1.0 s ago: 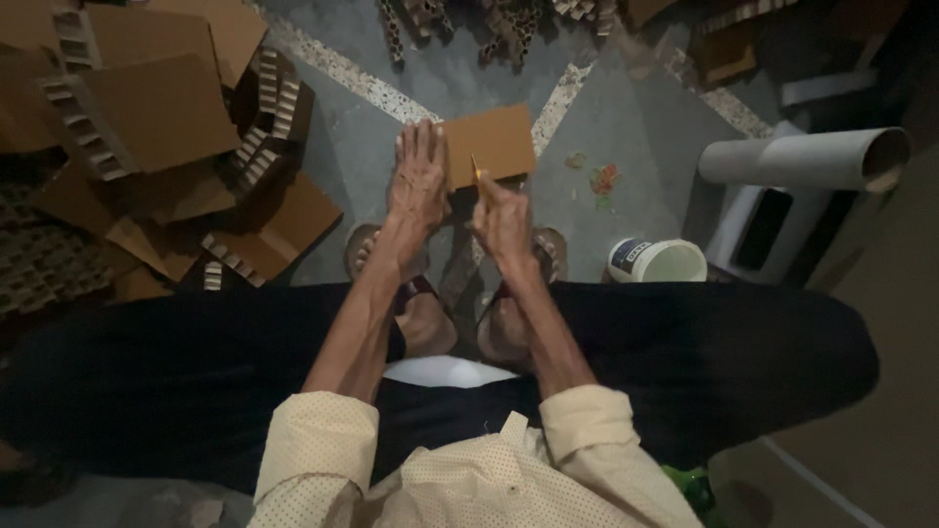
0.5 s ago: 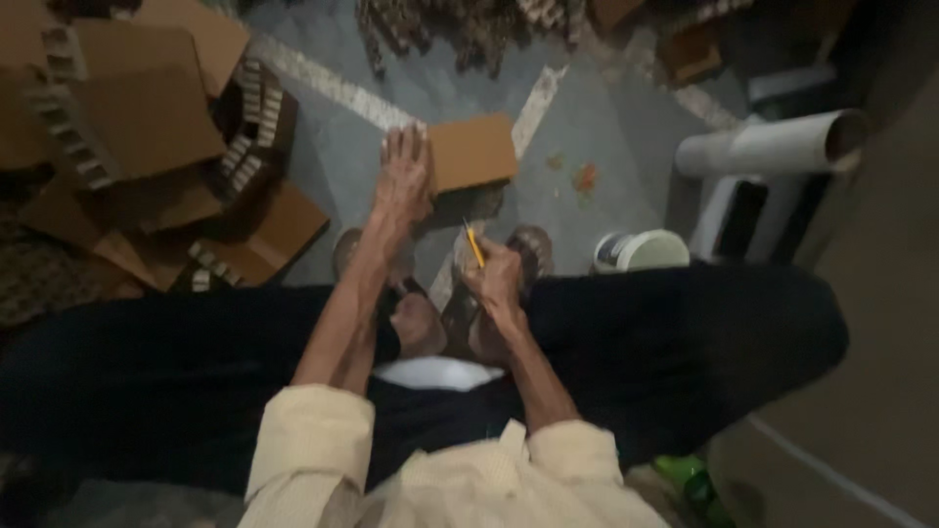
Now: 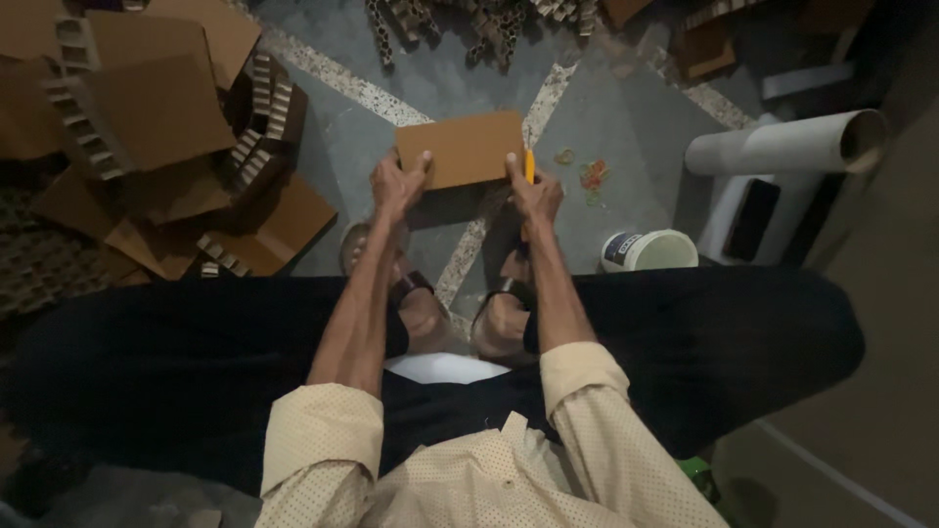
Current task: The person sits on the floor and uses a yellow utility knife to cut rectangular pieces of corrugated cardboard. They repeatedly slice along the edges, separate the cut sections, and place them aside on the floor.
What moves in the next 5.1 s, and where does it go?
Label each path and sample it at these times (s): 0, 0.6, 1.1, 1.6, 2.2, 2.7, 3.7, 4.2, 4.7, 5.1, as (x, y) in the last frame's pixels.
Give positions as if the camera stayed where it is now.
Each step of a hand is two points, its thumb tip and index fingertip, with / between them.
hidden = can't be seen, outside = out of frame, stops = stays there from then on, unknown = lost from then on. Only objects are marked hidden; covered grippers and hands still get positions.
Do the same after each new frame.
yellow utility knife: (530, 166) (525, 203) (542, 182) (477, 148) (478, 155) (475, 139) (487, 204) (482, 159) (480, 151) (477, 148)
left hand: (427, 152)/(408, 145) (426, 158)/(415, 148) (435, 156)/(382, 127) (452, 182)/(461, 135) (454, 177)/(461, 131) (448, 169)/(461, 133) (454, 193)/(460, 136) stops
right hand: (512, 155)/(521, 170) (516, 176)/(514, 184) (531, 158)/(530, 178) (480, 162)/(484, 134) (479, 169)/(482, 136) (477, 152)/(476, 126) (489, 211)/(489, 188) (483, 163)/(487, 135) (482, 159)/(484, 130) (484, 154)/(477, 158)

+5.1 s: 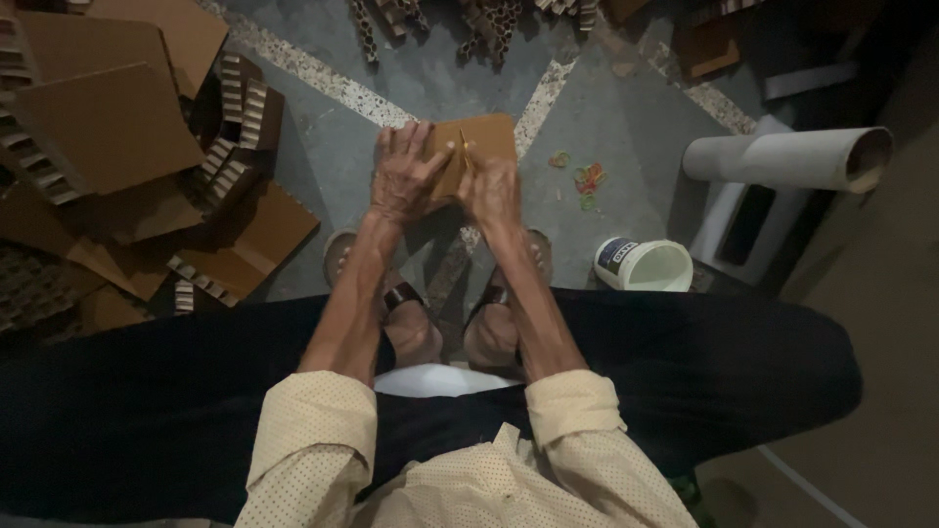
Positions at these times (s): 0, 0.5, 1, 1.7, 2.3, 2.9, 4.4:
yellow utility knife: (467, 155) (473, 201) (472, 218) (484, 283) (484, 283) (484, 283) (546, 218)
scored brown honeycomb cardboard piece: (453, 155) (452, 155) (451, 153) (486, 174) (455, 218) (433, 218) (119, 156)
rectangular brown honeycomb cardboard piece: hidden hidden hidden hidden (471, 185) (471, 185) (447, 143)
left hand: (447, 200)/(451, 145) (445, 198)/(449, 146) (445, 200)/(450, 143) (491, 198)/(477, 148) (477, 207)/(451, 199) (426, 246)/(411, 199) (407, 198)/(410, 140)
right hand: (474, 163)/(467, 166) (473, 218)/(474, 189) (467, 228)/(474, 206) (560, 182)/(534, 170) (497, 219)/(505, 191) (544, 190)/(545, 191) (526, 213)/(532, 217)

